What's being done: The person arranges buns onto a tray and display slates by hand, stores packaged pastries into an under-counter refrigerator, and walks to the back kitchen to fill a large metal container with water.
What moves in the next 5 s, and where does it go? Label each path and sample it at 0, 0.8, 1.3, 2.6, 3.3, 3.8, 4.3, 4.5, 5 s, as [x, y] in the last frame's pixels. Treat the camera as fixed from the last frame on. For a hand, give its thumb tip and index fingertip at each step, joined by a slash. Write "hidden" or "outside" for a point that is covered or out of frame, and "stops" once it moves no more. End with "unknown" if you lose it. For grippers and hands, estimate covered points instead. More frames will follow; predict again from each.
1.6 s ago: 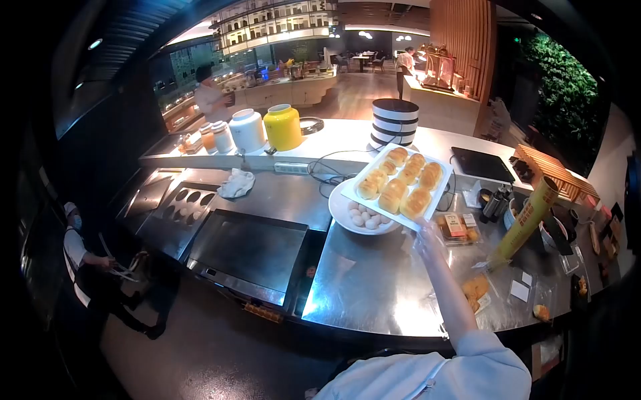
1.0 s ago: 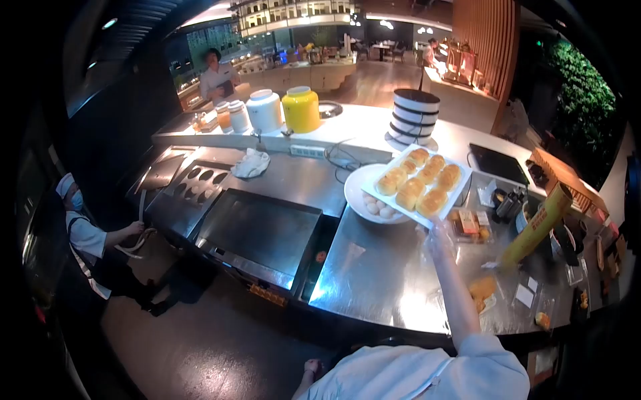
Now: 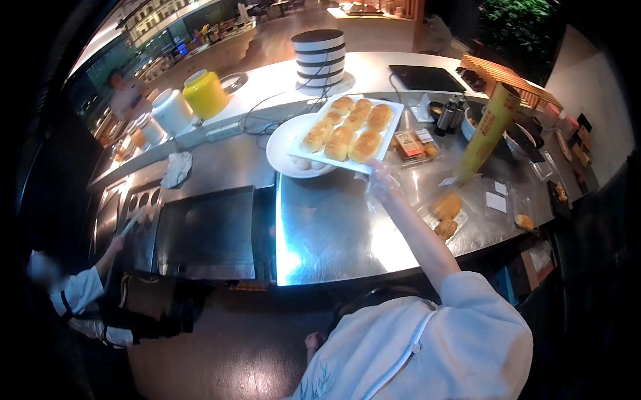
white square tray of golden buns: [348, 131] [381, 94] [375, 86] [379, 81] stops
red-labeled clear clamshell with one fried cutlet: [511, 207] [511, 207] [511, 207] [511, 207] [511, 207] [511, 207] [525, 208] [526, 219] [519, 220]
right hand: [367, 158]/[363, 158] [403, 108]/[402, 108] [398, 96]/[399, 96] [425, 97]/[418, 97] [514, 232]/[513, 233] [539, 227]/[537, 228] [539, 236]/[540, 238] [536, 248]/[538, 248] [528, 239]/[524, 243]

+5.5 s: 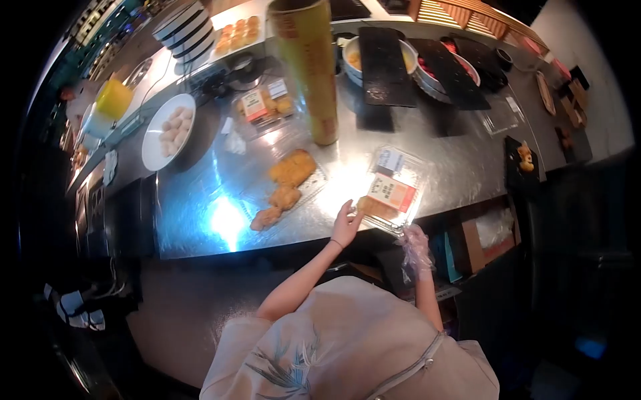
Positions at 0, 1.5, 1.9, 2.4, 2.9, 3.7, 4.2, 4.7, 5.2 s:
red-labeled clear clamshell with one fried cutlet: [391, 190] [159, 213] [173, 214] [177, 217] [186, 212] hidden hidden hidden [206, 206]
clear clamshell with several fried pieces: [285, 187] [285, 187] [285, 187] [285, 187] [265, 203] [286, 187] [283, 184] [311, 177] [330, 175]
left hand: [362, 212]/[351, 200] [160, 256]/[163, 249] [174, 253]/[176, 246] [176, 256]/[179, 254] [207, 212]/[211, 205] [265, 225]/[270, 227] [279, 220]/[281, 224] [275, 212]/[274, 216] [244, 231]/[237, 237]
right hand: [406, 227]/[406, 226] [190, 244]/[192, 237] [197, 231]/[200, 234] [207, 229]/[208, 235] [279, 157]/[282, 152] [331, 175]/[334, 180] [310, 182]/[313, 186] [321, 186]/[325, 194] [337, 183]/[332, 197]

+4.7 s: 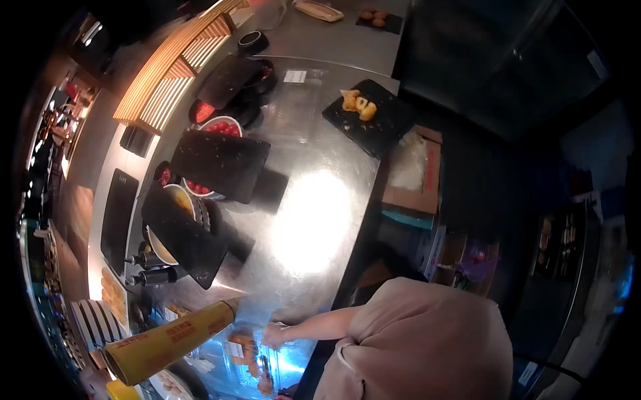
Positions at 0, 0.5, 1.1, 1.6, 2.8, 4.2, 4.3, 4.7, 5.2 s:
clear clamshell with a white label: [294, 103] [294, 103] [294, 103] [303, 95] [580, 225] [565, 95] [555, 80] [506, 40] [445, 12]
left hand: [270, 375]/[273, 373] [274, 397]/outside [330, 142]/[319, 126] [308, 121]/[311, 106] [564, 212]/[568, 205] [559, 106]/[556, 96] [552, 94]/[546, 82] [512, 65]/[500, 51] [464, 32]/[448, 25]
right hand: [265, 344]/[274, 343] [268, 340]/[278, 342] [410, 161]/[401, 163] [488, 198]/[481, 197] [564, 242]/[567, 259] [560, 112]/[564, 112] [554, 100]/[556, 96] [511, 55]/[506, 52] [459, 24]/[449, 25]

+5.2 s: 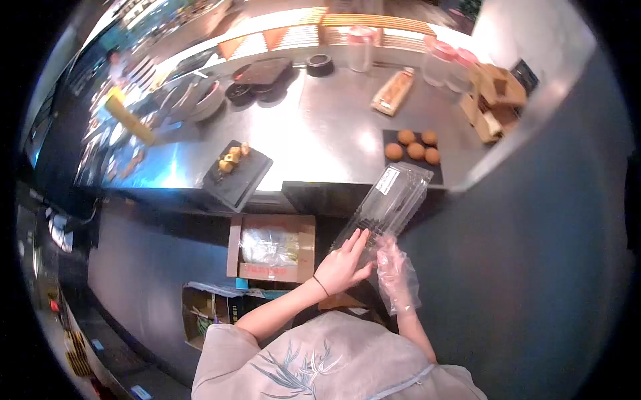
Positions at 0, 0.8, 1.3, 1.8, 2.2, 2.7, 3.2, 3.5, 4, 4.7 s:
clear clamshell with a white label: [386, 212] [338, 143] [340, 140] [342, 146] [350, 143] [350, 139] [343, 136] [346, 131] [347, 124] [346, 124]
round brown bun: [394, 151] [394, 151] [394, 151] [394, 151] [394, 151] [394, 151] [391, 150] [339, 140] [312, 148] [312, 148]
round brown bun: [406, 137] [406, 137] [406, 137] [406, 137] [406, 137] [406, 137] [406, 137] [406, 137] [405, 137] [324, 142]
left hand: [371, 263]/[365, 229] [348, 162]/[339, 144] [354, 153]/[345, 149] [356, 147]/[347, 136] [355, 154]/[356, 132] [322, 117]/[323, 102] [289, 108]/[291, 103] [302, 104]/[303, 102] [306, 103]/[308, 99] [308, 104]/[310, 100]
right hand: [381, 250]/[384, 236] [350, 152]/[347, 152] [358, 147]/[354, 147] [360, 157]/[359, 155] [358, 151]/[362, 154] [362, 154]/[367, 157] [388, 148]/[396, 138] [337, 143]/[341, 130] [401, 136]/[405, 127] [428, 127]/[435, 117]

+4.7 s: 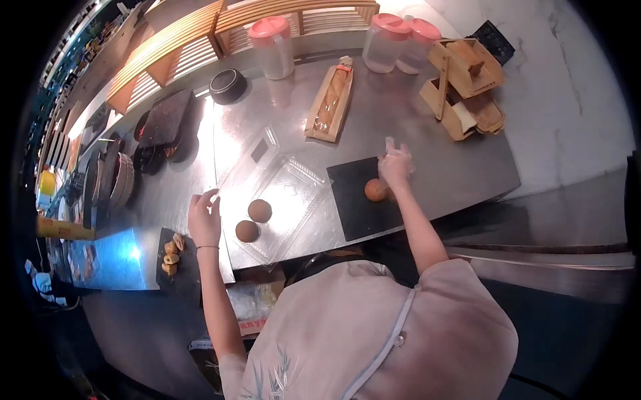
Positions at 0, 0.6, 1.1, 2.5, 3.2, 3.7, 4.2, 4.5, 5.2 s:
clear clamshell with a white label: [277, 208] [265, 211] [276, 210] [270, 215] [269, 214] [210, 300] outside outside outside
round brown bun: [247, 231] [247, 231] [247, 231] [247, 231] [234, 236] [201, 332] outside outside outside
round brown bun: [259, 210] [259, 210] [259, 210] [259, 210] [251, 216] [200, 300] outside outside outside
round brown bun: [395, 158] [271, 194] [271, 194] [271, 194] [270, 196] [202, 269] outside outside outside
round brown bun: [377, 189] [377, 189] [368, 189] [281, 215] [279, 220] [225, 297] outside outside outside
left hand: [218, 199]/[218, 191] [218, 201]/[219, 193] [221, 203]/[221, 194] [272, 256]/[261, 260] [254, 260]/[259, 260] [241, 344]/[244, 341] outside outside outside
right hand: [385, 155]/[394, 139] [284, 189]/[287, 162] [361, 194]/[377, 177] [328, 161]/[327, 158] [324, 184]/[323, 186] [243, 232]/[255, 234] [249, 379]/[250, 376] outside outside

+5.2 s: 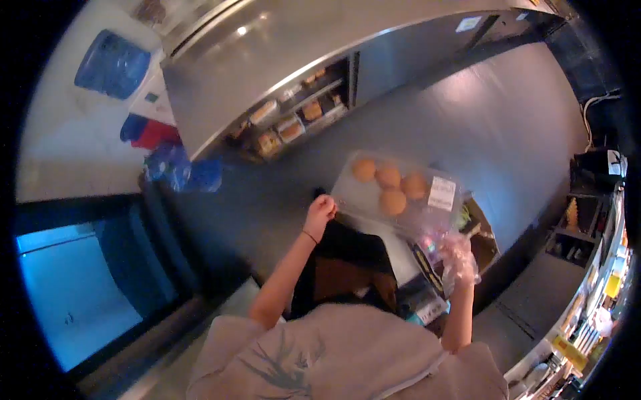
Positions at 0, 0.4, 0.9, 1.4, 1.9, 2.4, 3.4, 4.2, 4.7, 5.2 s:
clear clamshell with a white label: [398, 194] [362, 138] [364, 132] [364, 133] [364, 131] [371, 128] [364, 126] [361, 129] [370, 128] [338, 127]
round brown bun: [364, 169] [344, 125] [351, 113] [355, 111] [355, 112] [363, 107] [354, 106] [352, 106] [361, 106] [323, 117]
round brown bun: [389, 176] [358, 129] [363, 120] [366, 120] [365, 120] [374, 117] [366, 115] [364, 116] [373, 116] [332, 119]
round brown bun: [415, 186] [371, 135] [374, 128] [376, 129] [375, 129] [385, 127] [378, 124] [377, 124] [384, 126] [343, 121]
round brown bun: [393, 201] [349, 140] [348, 125] [346, 121] [344, 120] [352, 115] [343, 116] [341, 117] [350, 115] [319, 124]
white pastry pack with a white band: [290, 128] [290, 128] [289, 124] [278, 128] [266, 142] [261, 139] stops
black pack of small round pastries: hidden hidden [310, 97] [310, 97] [310, 97] [300, 90] [282, 125] hidden hidden hidden
black pastry pack with a red band: [312, 110] [312, 110] [312, 110] [312, 110] [312, 110] [312, 110] [309, 108] [288, 124] stops
left hand: [333, 199]/[333, 204] [316, 138]/[316, 142] [284, 128]/[288, 134] [273, 135]/[274, 134] [275, 141]/[284, 142] [296, 88]/[291, 90] [315, 113]/[299, 105] [291, 126]/[276, 120] [325, 81]/[312, 81] [287, 121]/[283, 117]
right hand: [457, 244]/[451, 234] [384, 164]/[387, 166] [385, 155]/[387, 149] [388, 158]/[386, 153] [384, 157]/[387, 152] [388, 161]/[388, 156] [385, 160]/[386, 156] [384, 158]/[385, 152] [388, 158]/[388, 155] [359, 144]/[355, 146]

